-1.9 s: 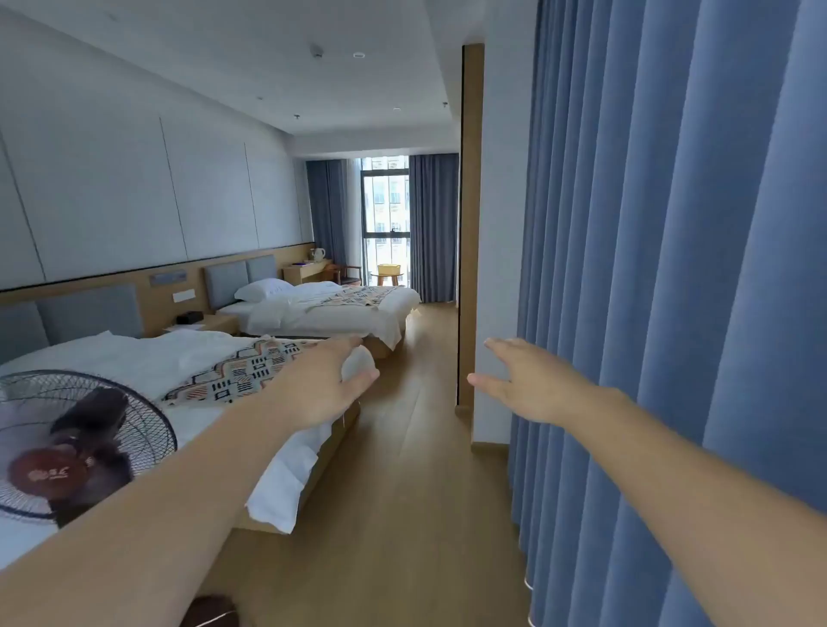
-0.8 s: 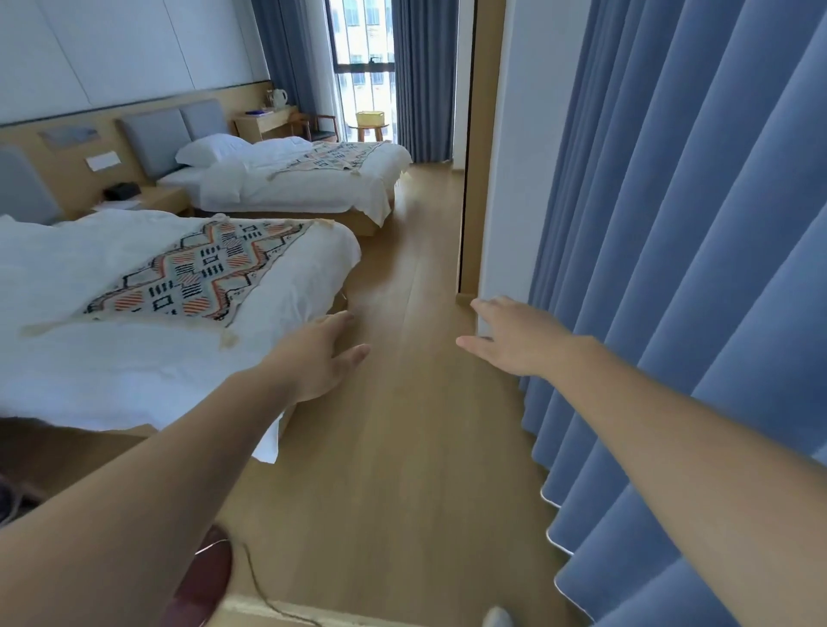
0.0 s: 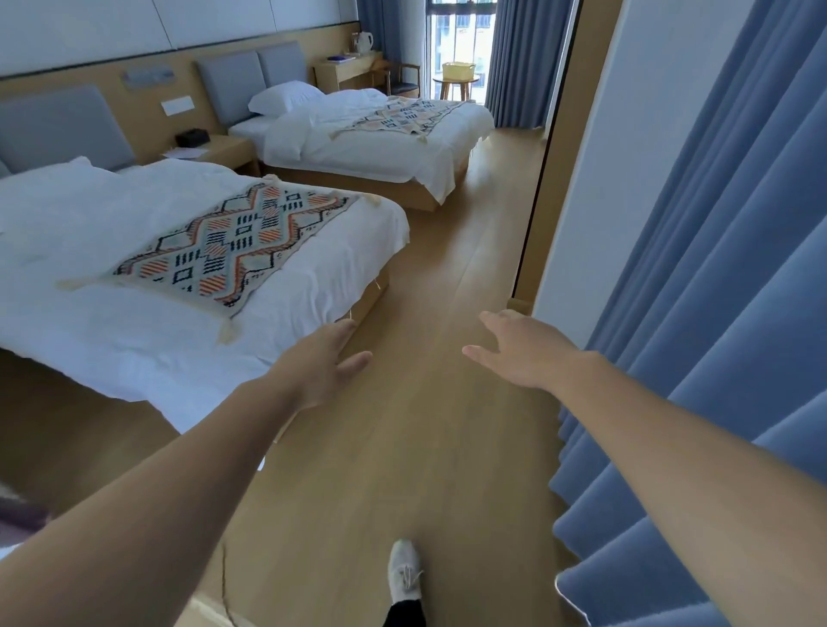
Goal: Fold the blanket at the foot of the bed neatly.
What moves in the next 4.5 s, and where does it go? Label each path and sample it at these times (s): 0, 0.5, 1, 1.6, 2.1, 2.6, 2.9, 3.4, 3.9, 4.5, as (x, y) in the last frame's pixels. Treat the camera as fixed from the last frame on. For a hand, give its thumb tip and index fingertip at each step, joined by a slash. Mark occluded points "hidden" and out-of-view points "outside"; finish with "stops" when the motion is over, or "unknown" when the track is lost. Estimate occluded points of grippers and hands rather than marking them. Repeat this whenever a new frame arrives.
left hand: (369, 352)/(350, 315) (394, 255)/(378, 236) (409, 212)/(393, 202) (394, 184)/(378, 180) (350, 165)/(335, 164) (335, 156)/(320, 156) (326, 157)/(312, 158) (288, 181)/(276, 183) (276, 208)/(262, 211) (276, 220)/(263, 222)
right hand: (465, 345)/(479, 316) (460, 252)/(470, 238) (462, 200)/(467, 197) (434, 166)/(434, 166) (380, 152)/(380, 151) (360, 143)/(358, 144) (346, 146)/(344, 148) (309, 173)/(306, 172) (290, 205)/(283, 202) (251, 195)/(246, 191)

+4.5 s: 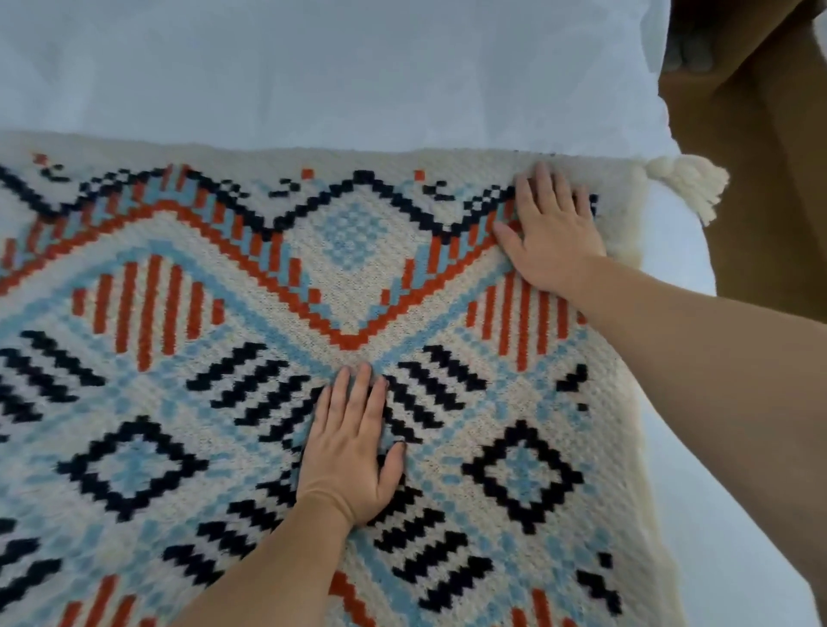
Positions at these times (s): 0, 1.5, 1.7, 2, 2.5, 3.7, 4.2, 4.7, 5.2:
patterned woven blanket with tassels: (220, 427) outside outside outside outside hidden outside outside outside
left hand: (398, 433)/(373, 374) outside outside outside outside unknown
right hand: (494, 221)/(521, 173) outside outside outside outside unknown

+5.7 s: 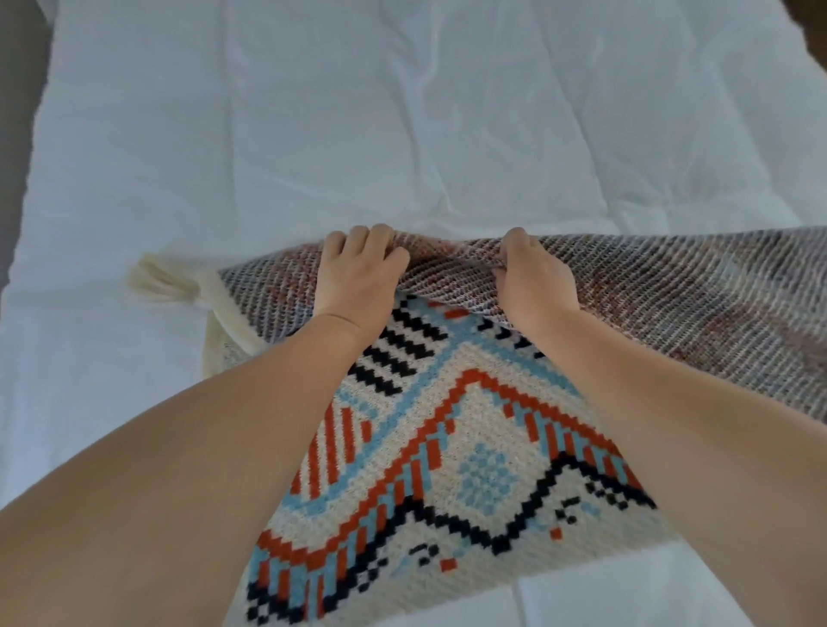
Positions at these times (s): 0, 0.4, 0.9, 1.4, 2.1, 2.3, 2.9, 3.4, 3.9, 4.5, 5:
patterned woven blanket with tassels: (588, 317) (581, 321) (595, 328) (613, 384) (568, 420) (565, 427) (570, 439) (539, 414) (567, 464) (609, 428) (630, 401)
left hand: (364, 282)/(387, 261) (327, 258)/(349, 220) (391, 286)/(405, 276) (332, 404)/(366, 388) (188, 470)/(233, 461) (181, 501)/(218, 487) outside/(185, 622) (193, 580)/(214, 516) outside (524, 619)/(513, 531) (610, 516)/(632, 448)
right hand: (513, 270)/(509, 254) (456, 312)/(481, 281) (469, 290)/(481, 319) (454, 369)/(474, 411) (440, 438)/(418, 456) (457, 486)/(432, 503) (526, 518)/(503, 518) (504, 491)/(465, 438) (518, 575)/(481, 508) (705, 527)/(685, 460) (797, 471)/(761, 418)

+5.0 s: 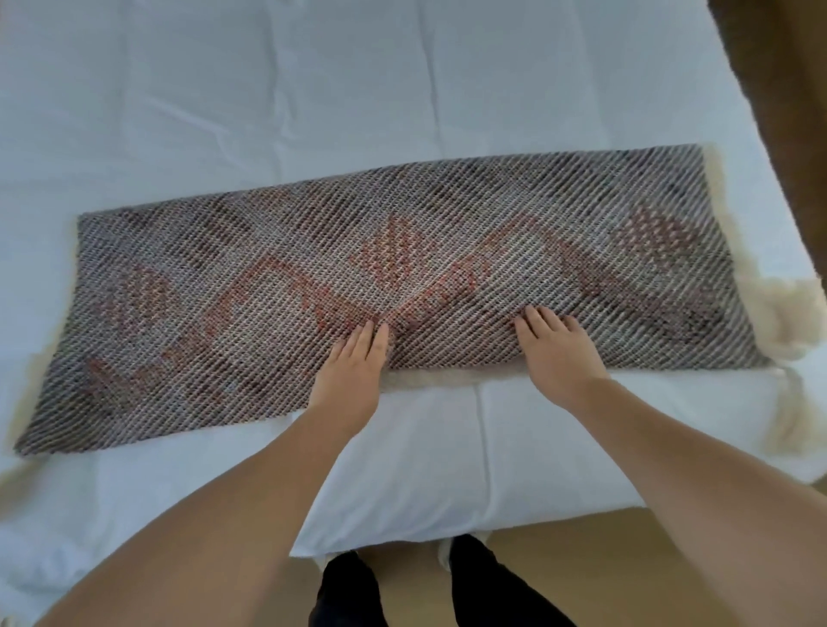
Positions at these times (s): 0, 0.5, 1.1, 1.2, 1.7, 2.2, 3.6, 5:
patterned woven blanket with tassels: (394, 284) (391, 294) (495, 268) (518, 266) (524, 257) (532, 243) (188, 362) (142, 316)
left hand: (364, 370)/(379, 316) (449, 370)/(443, 326) (718, 324)/(687, 280) (761, 317)/(744, 277) (778, 292)/(739, 296) (746, 300)/(746, 286) (85, 516)/(118, 478) (24, 421)/(51, 385)
right hand: (533, 352)/(520, 311) (548, 359)/(546, 325) (754, 288)/(759, 252) (773, 262)/(775, 226) (699, 160)/(694, 131) (773, 84)/(766, 89) outside (82, 201)/(86, 197)

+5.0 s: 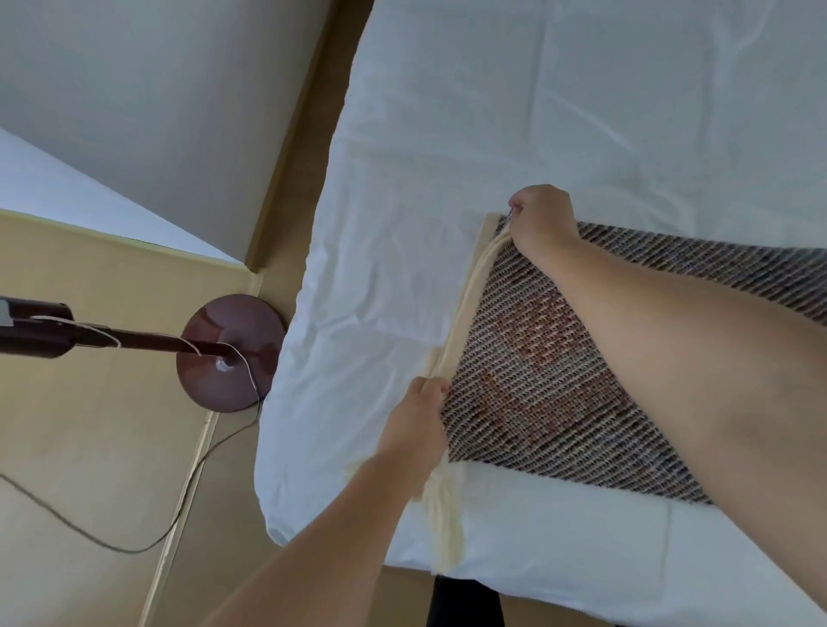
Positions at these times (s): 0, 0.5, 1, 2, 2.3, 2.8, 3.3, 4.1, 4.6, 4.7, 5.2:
patterned woven blanket with tassels: (588, 356) (643, 356) (638, 354) (652, 364) (664, 364) (677, 377) (577, 365) (543, 343) stops
left hand: (429, 414)/(450, 383) (519, 387)/(505, 341) (676, 380)/(637, 330) (796, 461)/(770, 405) (820, 469)/(794, 408) outside/(753, 380) (525, 396)/(516, 389) (506, 300)/(488, 259) (533, 270)/(507, 227) (532, 286)/(505, 241) (493, 333)/(450, 300)
right hand: (532, 210)/(517, 201) (515, 269)/(523, 233) (739, 295)/(768, 255) outside outside (756, 265)/(745, 250) (536, 239)/(546, 232) (522, 248)/(548, 207) (574, 301)/(617, 270) (568, 328)/(611, 298) (568, 426)/(605, 390)

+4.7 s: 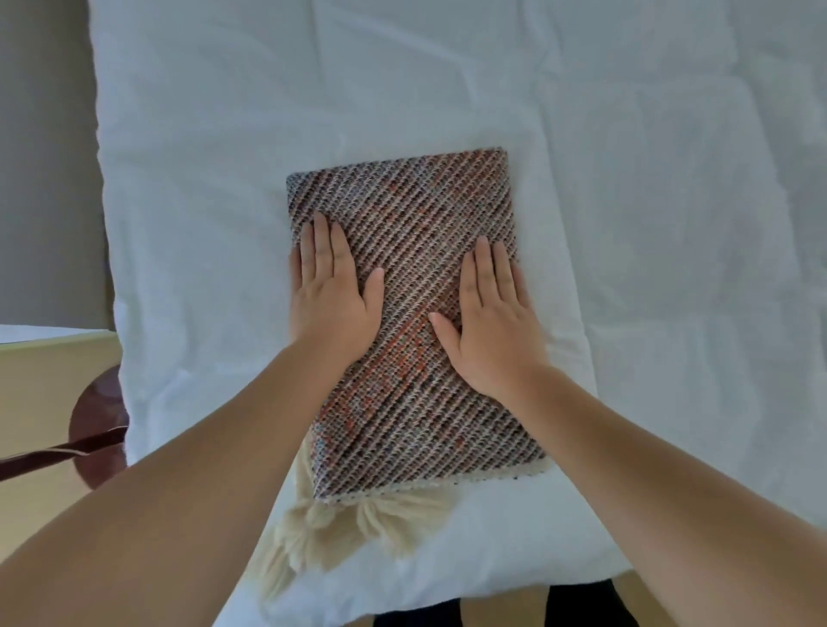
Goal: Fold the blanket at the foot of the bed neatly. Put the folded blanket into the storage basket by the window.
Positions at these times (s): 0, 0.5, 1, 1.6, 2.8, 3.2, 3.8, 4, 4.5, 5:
patterned woven blanket with tassels: (413, 323) (407, 321) (415, 325) outside hidden hidden hidden hidden hidden hidden
left hand: (376, 262)/(330, 217) (349, 335)/(292, 311) (335, 298)/(338, 323) unknown
right hand: (432, 299)/(473, 244) (467, 414)/(499, 352) (471, 292)/(487, 278) outside unknown

